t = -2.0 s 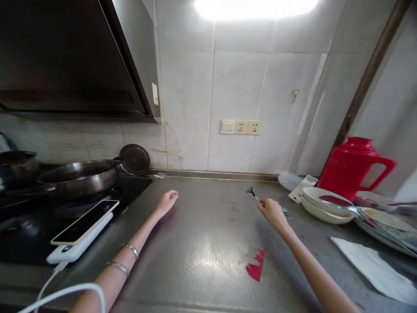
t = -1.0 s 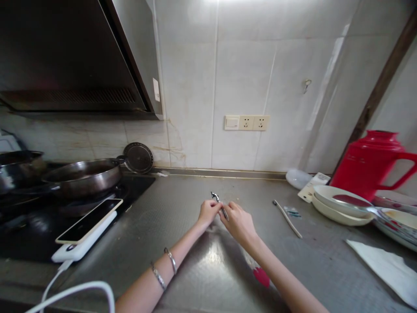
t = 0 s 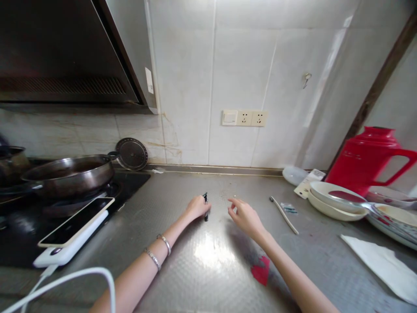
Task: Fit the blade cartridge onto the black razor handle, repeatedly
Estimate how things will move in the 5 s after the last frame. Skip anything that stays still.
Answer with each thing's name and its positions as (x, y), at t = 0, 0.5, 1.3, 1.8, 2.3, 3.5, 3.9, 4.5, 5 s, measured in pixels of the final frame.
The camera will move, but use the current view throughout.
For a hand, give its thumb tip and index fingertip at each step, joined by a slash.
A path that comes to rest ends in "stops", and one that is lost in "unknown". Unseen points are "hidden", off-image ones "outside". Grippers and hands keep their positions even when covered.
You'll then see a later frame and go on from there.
black razor handle: (206, 207) (206, 207) (207, 206) (208, 206) (208, 205) hidden (213, 217) (208, 211) (208, 211)
white toothbrush: (285, 216) (282, 212) (279, 207) (235, 207) (218, 214) (229, 224) (223, 222) stops
clear blade cartridge case: (289, 208) (289, 208) (289, 208) (289, 208) (289, 208) (288, 208) (288, 208) (253, 208) (233, 219)
left hand: (209, 205)/(205, 211) (209, 205)/(204, 210) (209, 208)/(205, 211) (209, 209)/(206, 212) (211, 208)/(206, 210) (223, 198)/(219, 204) (218, 202)/(216, 208) (232, 217)/(230, 205) (235, 228)/(234, 214)
right hand: (231, 208)/(228, 201) (268, 201)/(265, 199) (278, 209)/(277, 211) (233, 203)/(233, 204) (218, 207)/(218, 207) (297, 214)/(282, 200) (299, 215)/(283, 200) (260, 216)/(245, 189) (239, 230)/(224, 201)

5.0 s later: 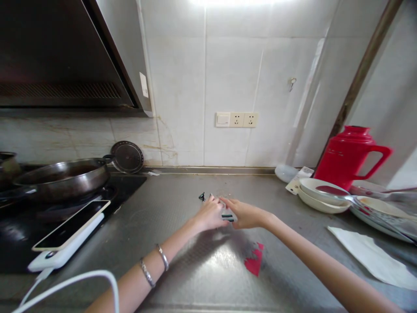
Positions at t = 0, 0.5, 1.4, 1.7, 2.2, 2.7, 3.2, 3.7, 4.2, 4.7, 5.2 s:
black razor handle: (203, 198) (203, 198) (203, 198) (203, 198) (203, 198) (203, 198) (203, 198) (204, 205) (202, 202) (194, 201) (193, 204)
clear blade cartridge case: (227, 216) (224, 207) (220, 204) stops
left hand: (229, 224)/(228, 211) (225, 215)/(223, 203) (220, 209)/(217, 199) (198, 193)/(198, 187) (185, 199)/(185, 194) (184, 199)/(185, 195) (188, 198)/(187, 197) (207, 202)/(203, 203) (203, 194)/(203, 201) (198, 196)/(201, 200) (197, 192)/(197, 201)
right hand: (233, 226)/(218, 199) (239, 218)/(227, 192) (244, 213)/(233, 195) (243, 203)/(240, 195) stops

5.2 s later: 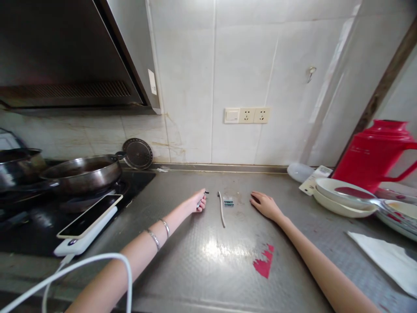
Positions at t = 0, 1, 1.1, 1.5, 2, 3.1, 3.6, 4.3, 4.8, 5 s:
black razor handle: (201, 201) (199, 199) (200, 199) (203, 200) (206, 198) (210, 200) (205, 197) (199, 196) (203, 197) (205, 197)
razor blade cartridge: (207, 192) (204, 185) (205, 186) (209, 187) (213, 188) (213, 190) (215, 190) hidden hidden hidden
left hand: (205, 190)/(205, 198) (204, 185)/(203, 196) (205, 186)/(204, 197) (209, 188)/(208, 201) (212, 190)/(211, 204) (212, 192)/(211, 207) (209, 188)/(209, 203) stops
right hand: (252, 200)/(250, 195) (252, 200)/(250, 195) (252, 200)/(250, 195) (255, 195)/(252, 191) (217, 183)/(212, 186) (216, 189)/(211, 192) (217, 190)/(215, 188) (218, 189)/(217, 188) (219, 206)/(225, 211) (223, 207)/(225, 211)

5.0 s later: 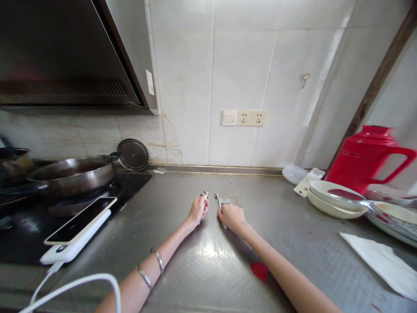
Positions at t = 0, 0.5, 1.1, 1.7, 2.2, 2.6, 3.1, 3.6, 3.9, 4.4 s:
white toothbrush: (220, 210) (234, 183) (228, 189) (225, 193) (228, 191) (229, 189) (227, 190) (228, 192) (224, 193) (229, 190)
left hand: (206, 195)/(208, 206) (213, 197)/(211, 201) (214, 200)/(209, 202) stops
right hand: (220, 209)/(223, 214) (238, 187)/(233, 185) (233, 191)/(228, 191) (231, 194)/(226, 192) (233, 193)/(229, 191) (234, 192)/(229, 190) (231, 194)/(227, 190) (232, 195)/(228, 192) (230, 196)/(226, 193) (232, 193)/(228, 190)

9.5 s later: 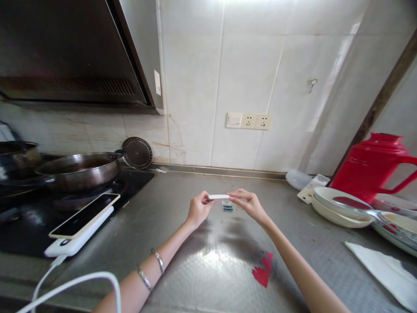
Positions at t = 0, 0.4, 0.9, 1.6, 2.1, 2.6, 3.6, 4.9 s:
black razor handle: (208, 200) (211, 200) (214, 199) (211, 195) stops
white toothbrush: (226, 197) (231, 197) (234, 193) (236, 186) (231, 196) (221, 213) (229, 198) (220, 208)
left hand: (216, 201)/(211, 203) (216, 203)/(212, 204) (219, 202)/(215, 203) (217, 198)/(214, 199) (208, 193)/(213, 199) (212, 197)/(214, 201) stops
right hand: (233, 198)/(228, 195) (234, 199)/(230, 196) (238, 195)/(233, 191) (235, 193)/(230, 189) (230, 204)/(225, 199) (224, 220)/(221, 215) (226, 212)/(223, 205) (222, 215)/(219, 211)

